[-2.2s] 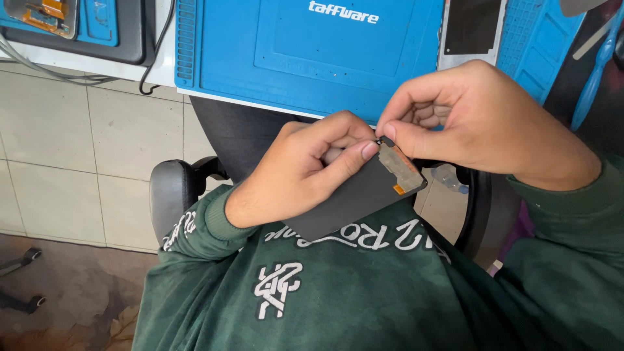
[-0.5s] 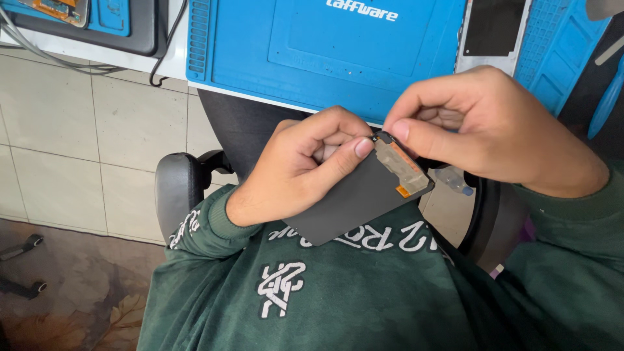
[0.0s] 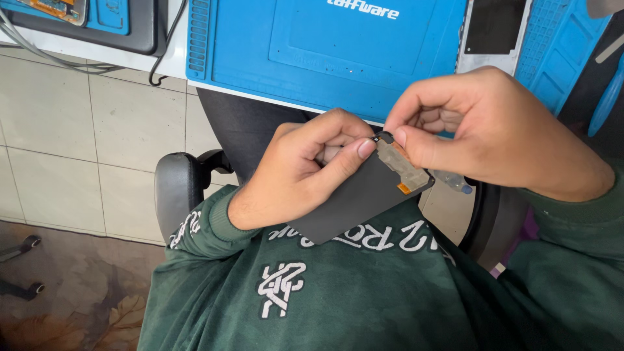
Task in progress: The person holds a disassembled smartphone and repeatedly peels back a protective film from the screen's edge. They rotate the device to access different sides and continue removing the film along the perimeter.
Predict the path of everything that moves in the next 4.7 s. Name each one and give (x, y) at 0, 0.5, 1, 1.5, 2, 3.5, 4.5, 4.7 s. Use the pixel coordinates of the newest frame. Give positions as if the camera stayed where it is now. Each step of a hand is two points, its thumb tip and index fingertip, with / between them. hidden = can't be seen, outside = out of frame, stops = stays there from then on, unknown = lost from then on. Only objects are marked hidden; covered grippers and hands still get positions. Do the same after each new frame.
black smartphone screen panel: (360, 191) (363, 192) (362, 191) (348, 182) (345, 180) stops
left hand: (367, 149)/(368, 146) (371, 150)/(374, 148) (368, 151)/(370, 146) (345, 138)/(348, 139) (342, 136)/(347, 135) (339, 135)/(341, 138) (345, 135)/(348, 136) (340, 132)/(342, 136)
right hand: (398, 141)/(391, 139) (411, 152)/(397, 145) (424, 165)/(392, 144) (433, 129)/(420, 130) (388, 126)/(375, 123) (418, 115)/(404, 86) (414, 159)/(385, 130) (419, 159)/(387, 137)

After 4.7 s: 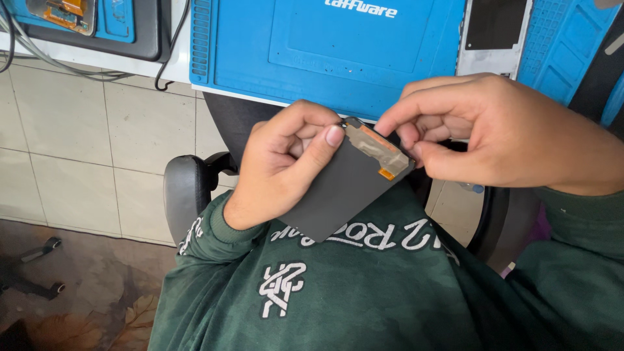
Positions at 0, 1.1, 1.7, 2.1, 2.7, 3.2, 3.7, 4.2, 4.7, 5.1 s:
left hand: (336, 133)/(339, 136) (330, 131)/(331, 131) (323, 126)/(326, 127) (324, 126)/(328, 127) (325, 126)/(327, 125) (337, 144)/(342, 115) (348, 154)/(339, 126) (349, 157)/(336, 128) (342, 153)/(332, 119) (339, 150)/(330, 120)
right hand: (419, 158)/(386, 136) (404, 146)/(384, 128) (423, 123)/(390, 115) (405, 135)/(386, 124) (413, 140)/(386, 124) (433, 96)/(417, 114) (405, 129)/(391, 133) (401, 137)/(394, 132) (417, 134)/(394, 130) (409, 124)/(405, 130)

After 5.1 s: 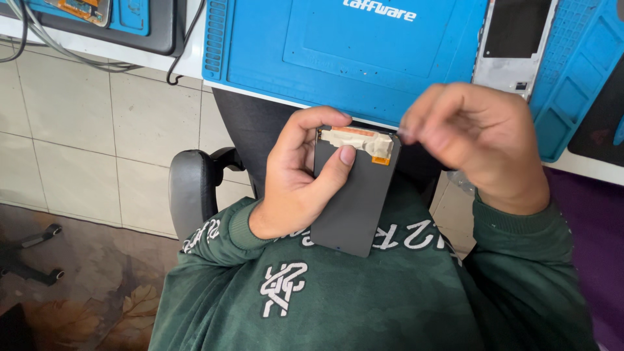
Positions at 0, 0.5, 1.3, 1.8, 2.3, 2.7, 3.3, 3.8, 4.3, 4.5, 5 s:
black smartphone screen panel: (353, 188) (353, 180) (343, 177) (345, 173) (344, 169) (346, 173) (353, 166) (353, 164) (344, 164) (344, 161) (343, 168)
left hand: (349, 154)/(342, 124) (357, 153)/(347, 124) (337, 139)/(326, 111) (344, 141)/(331, 113) (344, 138)/(330, 113) (346, 138)/(332, 112) (349, 134)/(331, 110) (339, 127)/(320, 103) (327, 124)/(307, 100) (328, 124)/(306, 101) (324, 122)/(309, 94)
right hand: (423, 132)/(418, 137) (409, 127)/(394, 122) (419, 108)/(402, 116) (400, 107)/(387, 108) (399, 116)/(385, 108) (401, 109)/(388, 112) (397, 106)/(383, 98) (398, 135)/(374, 101) (407, 69)/(393, 64) (394, 62)/(387, 72) (396, 72)/(387, 73)

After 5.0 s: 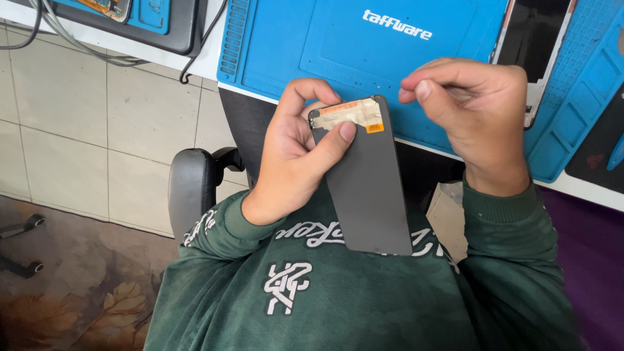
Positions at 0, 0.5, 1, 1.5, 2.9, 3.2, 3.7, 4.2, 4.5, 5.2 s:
black smartphone screen panel: (363, 175) (368, 171) (382, 172) (381, 169) (373, 168) (375, 164) stops
left hand: (347, 129)/(335, 100) (354, 126)/(339, 96) (376, 131)/(359, 100) (373, 129)/(357, 96) (367, 123)/(346, 97) (369, 125)/(349, 99) (373, 126)/(353, 100) (364, 121)/(346, 90) (368, 118)/(348, 93) (373, 121)/(352, 97)
right hand: (419, 84)/(409, 84) (425, 83)/(432, 73) (465, 82)/(451, 99) (437, 103)/(418, 105) (431, 107)/(424, 115) (432, 101)/(413, 93) (419, 98)/(410, 95) (427, 144)/(409, 101) (429, 98)/(439, 63) (420, 101)/(409, 92)

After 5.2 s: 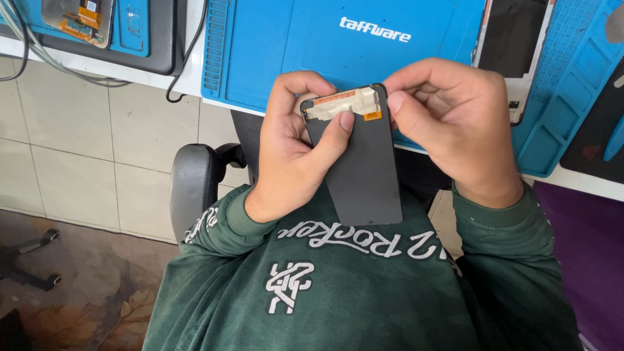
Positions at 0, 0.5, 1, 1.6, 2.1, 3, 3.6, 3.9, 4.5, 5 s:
black smartphone screen panel: (355, 156) (357, 158) (354, 156) (351, 156) (352, 151) (348, 147) (349, 152) (351, 150) (345, 145) (342, 146)
left hand: (349, 118)/(327, 96) (350, 120)/(330, 98) (343, 118)/(324, 93) (337, 114)/(317, 91) (342, 117)/(320, 94) (334, 112)/(312, 88) (333, 108)/(313, 85) (339, 112)/(316, 88) (331, 107)/(307, 86) (321, 96)/(303, 74)
right hand: (394, 96)/(383, 88) (394, 97)/(382, 92) (407, 149)/(382, 91) (427, 104)/(408, 99) (392, 111)/(382, 91) (399, 162)/(375, 93) (431, 95)/(412, 104) (394, 113)/(379, 99) (394, 159)/(369, 97) (419, 116)/(431, 77)

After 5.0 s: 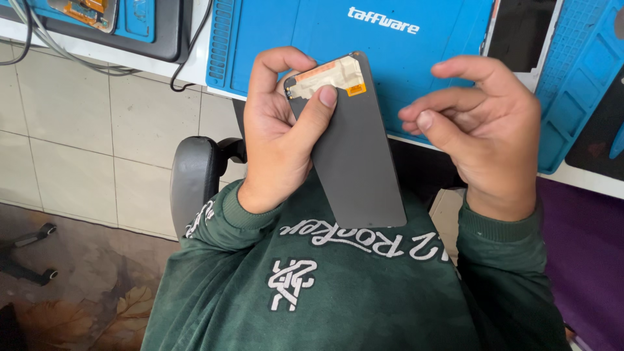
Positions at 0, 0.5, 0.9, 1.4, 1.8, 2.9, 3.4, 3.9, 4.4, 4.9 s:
black smartphone screen panel: (347, 142) (350, 137) (353, 139) (350, 131) (350, 122) (345, 119) (343, 116) (339, 113) stops
left hand: (328, 92)/(309, 68) (334, 94)/(311, 73) (340, 99)/(317, 77) (338, 101)/(317, 64) (354, 111)/(335, 67) (345, 106)/(324, 63) (348, 109)/(324, 66) (341, 103)/(318, 58) (334, 97)/(316, 54) (337, 102)/(315, 57)
right hand: (425, 113)/(438, 74) (400, 111)/(382, 105) (395, 102)/(383, 103) (398, 124)/(382, 93) (405, 134)/(387, 87) (404, 116)/(387, 108) (397, 110)/(388, 105) (403, 139)/(380, 103) (422, 108)/(409, 109) (398, 121)/(391, 109)

